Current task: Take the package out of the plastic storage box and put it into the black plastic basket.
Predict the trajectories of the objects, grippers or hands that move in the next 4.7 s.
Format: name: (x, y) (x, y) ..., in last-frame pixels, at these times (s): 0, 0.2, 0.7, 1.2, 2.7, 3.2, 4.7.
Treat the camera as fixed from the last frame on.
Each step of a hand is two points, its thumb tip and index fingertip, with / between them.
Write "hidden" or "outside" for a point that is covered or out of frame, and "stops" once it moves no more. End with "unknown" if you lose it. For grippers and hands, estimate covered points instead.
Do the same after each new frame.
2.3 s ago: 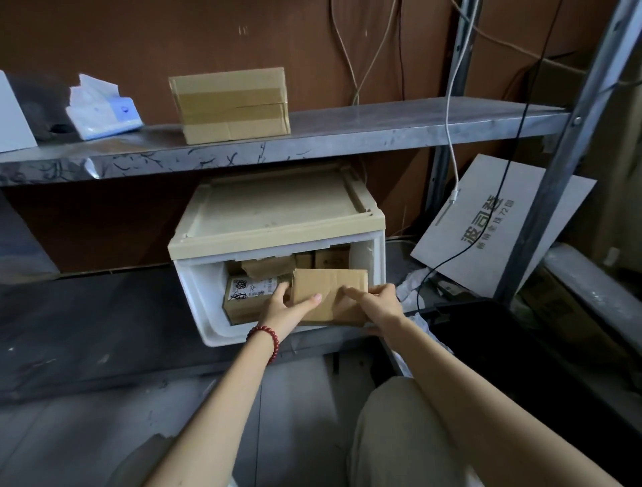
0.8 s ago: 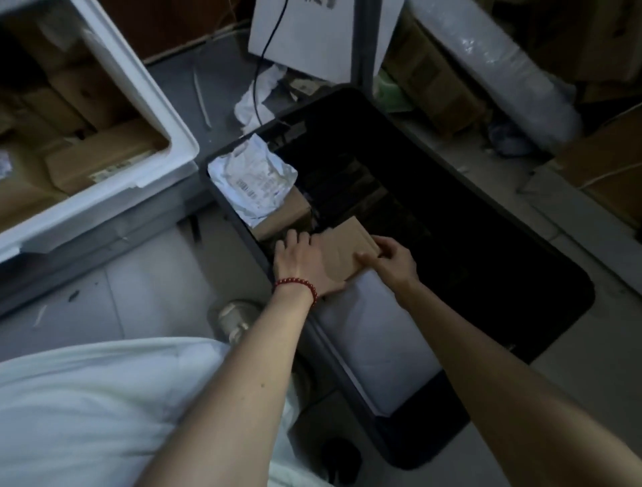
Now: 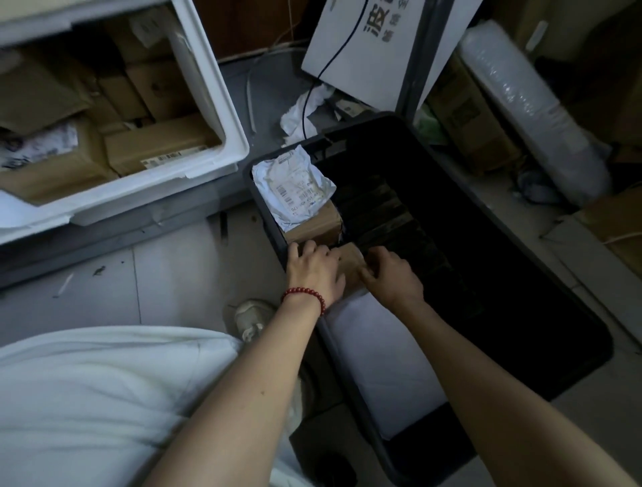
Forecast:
small plain cardboard box: (348, 267) (338, 279) (338, 279) hidden hidden hidden hidden
tall cardboard box with white shipping label: (35, 95) (35, 95) (35, 95) (35, 95) (35, 95) (31, 110) (108, 174)
left hand: (343, 268)/(336, 249) (311, 242)/(306, 228) (110, 153)/(94, 132) outside outside outside (28, 149)/(3, 148)
right hand: (359, 264)/(371, 248) (350, 242)/(360, 224) (181, 184)/(192, 157) outside outside/(18, 73) (11, 112)/(49, 81) (117, 178)/(141, 138)

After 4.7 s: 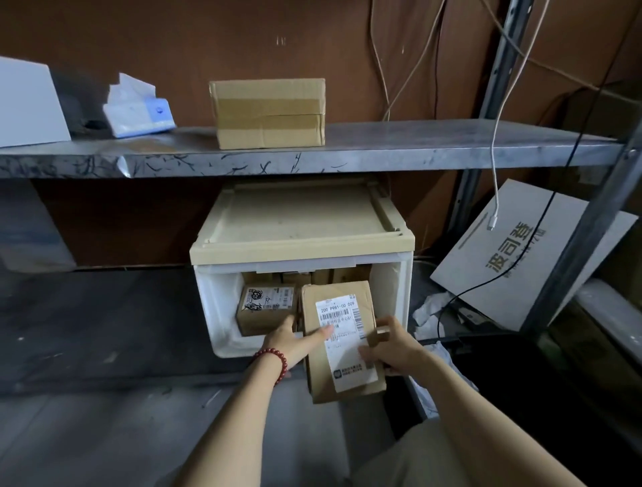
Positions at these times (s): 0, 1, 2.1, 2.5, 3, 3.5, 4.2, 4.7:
tall cardboard box with white shipping label: (341, 340) (326, 326) (321, 349) (313, 354) (316, 348) (344, 349) (563, 423) outside
left hand: (331, 325)/(294, 312) (322, 322)/(280, 308) (304, 329)/(280, 325) (296, 308)/(288, 321) (293, 292)/(285, 326) (321, 305)/(311, 310) (484, 338)/(441, 321) (590, 483)/(545, 422)
right hand: (359, 350)/(371, 326) (350, 336)/(359, 316) (350, 329)/(348, 337) (350, 324)/(342, 335) (350, 308)/(346, 317) (354, 322)/(364, 301) (542, 348)/(535, 341) (634, 469)/(632, 456)

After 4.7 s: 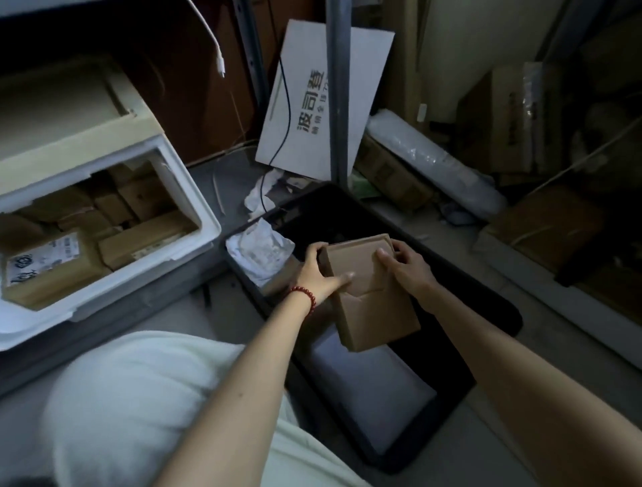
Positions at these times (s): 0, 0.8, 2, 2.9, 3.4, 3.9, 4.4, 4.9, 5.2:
tall cardboard box with white shipping label: (369, 292) (372, 388) (320, 386) hidden hidden hidden hidden hidden hidden
cardboard box with scribbled label: (52, 269) (52, 269) (52, 269) (52, 269) (52, 269) (51, 265) (55, 260) (70, 252) (81, 258)
left hand: (352, 273)/(327, 245) (361, 353)/(347, 336) outside outside (34, 265)/(12, 257) (44, 267)/(18, 260) (40, 254)/(3, 265) (50, 251)/(6, 248) (52, 263)/outside
right hand: (378, 248)/(384, 239) (371, 351)/(375, 341) (76, 210)/(106, 192) (30, 268)/(51, 242) (62, 253)/(86, 240) (58, 254)/(88, 254) (66, 246)/(85, 242) (88, 240)/(113, 227) (93, 268)/(132, 240)

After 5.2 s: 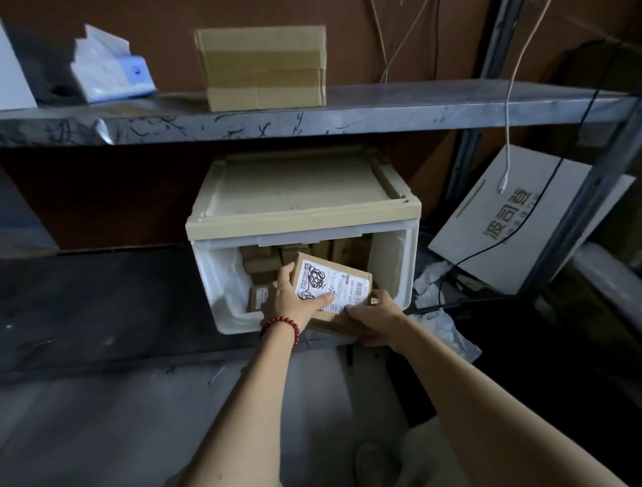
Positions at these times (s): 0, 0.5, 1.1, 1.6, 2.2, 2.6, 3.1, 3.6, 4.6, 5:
cardboard box with scribbled label: (330, 294) (324, 302) (309, 300) (334, 305) (332, 299) (330, 304) (356, 299) (369, 304) (584, 390) (543, 425)
left hand: (331, 296)/(298, 264) (317, 305)/(281, 279) (298, 292)/(252, 291) (307, 278)/(281, 281) (317, 281)/(285, 277) (308, 284)/(278, 293) (326, 286)/(297, 295) (350, 302)/(317, 284) (534, 352)/(506, 335) (535, 445)/(489, 383)
right hand: (342, 308)/(365, 294) (341, 311)/(362, 294) (326, 299)/(338, 269) (357, 275)/(363, 294) (369, 268)/(355, 300) (361, 270)/(363, 291) (387, 259)/(384, 276) (380, 277)/(385, 273) (597, 369)/(587, 359) (552, 430)/(560, 412)

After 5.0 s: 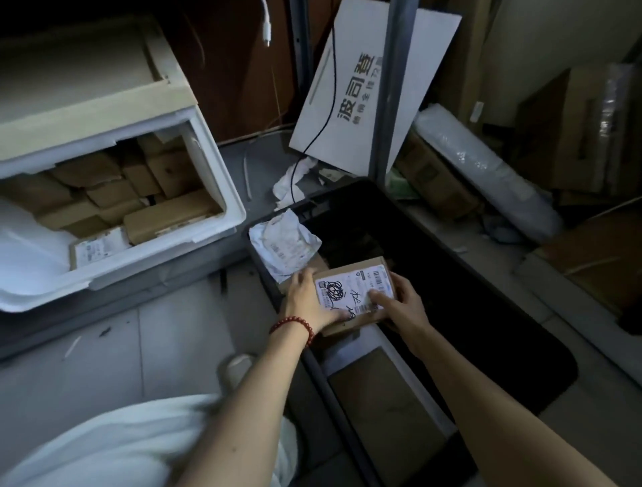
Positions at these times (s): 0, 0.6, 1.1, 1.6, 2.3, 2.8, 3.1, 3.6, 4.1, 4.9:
cardboard box with scribbled label: (354, 294) (337, 298) (333, 299) (331, 289) stops
long cardboard box with red tape and label: (172, 216) (172, 216) (172, 216) (172, 216) (172, 216) (172, 216) (172, 216) (167, 216) (164, 212) (127, 200)
left hand: (349, 314)/(317, 271) (333, 315)/(322, 277) (279, 310)/(267, 285) (97, 249)/(89, 221) outside (66, 246)/(66, 230) (83, 226)/(81, 208) (149, 236)/(136, 210) (142, 232)/(137, 216) (103, 221)/(85, 199)
right hand: (370, 294)/(383, 275) (337, 294)/(356, 277) (326, 288)/(346, 255) (156, 226)/(183, 181) (68, 232)/(109, 198) (87, 250)/(110, 217) (117, 217)/(147, 192) (168, 219)/(188, 193) (172, 217)/(192, 185) (141, 211)/(179, 161)

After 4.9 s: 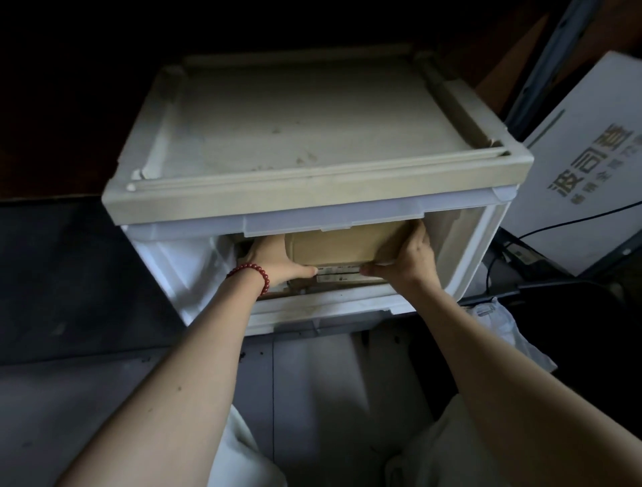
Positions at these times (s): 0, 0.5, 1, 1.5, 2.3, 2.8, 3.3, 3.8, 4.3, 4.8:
long cardboard box with red tape and label: (347, 251) (376, 264) (406, 330) (389, 329) (387, 328) (398, 322) (382, 323) (379, 341) (433, 326) outside
left hand: (318, 269)/(296, 234) (334, 292)/(297, 225) (377, 311)/(299, 276) (312, 294)/(282, 301) (279, 288)/(276, 302) (301, 282)/(296, 296) (283, 291)/(271, 278) (289, 301)/(261, 283) (365, 330)/(311, 292) outside/(567, 288)
right hand: (360, 269)/(411, 220) (401, 297)/(454, 248) (464, 305)/(508, 282) (518, 304)/(507, 300) (494, 304)/(472, 291) (476, 311)/(488, 333) (481, 295)/(477, 308) (485, 295)/(459, 318) (568, 301)/(536, 297) outside

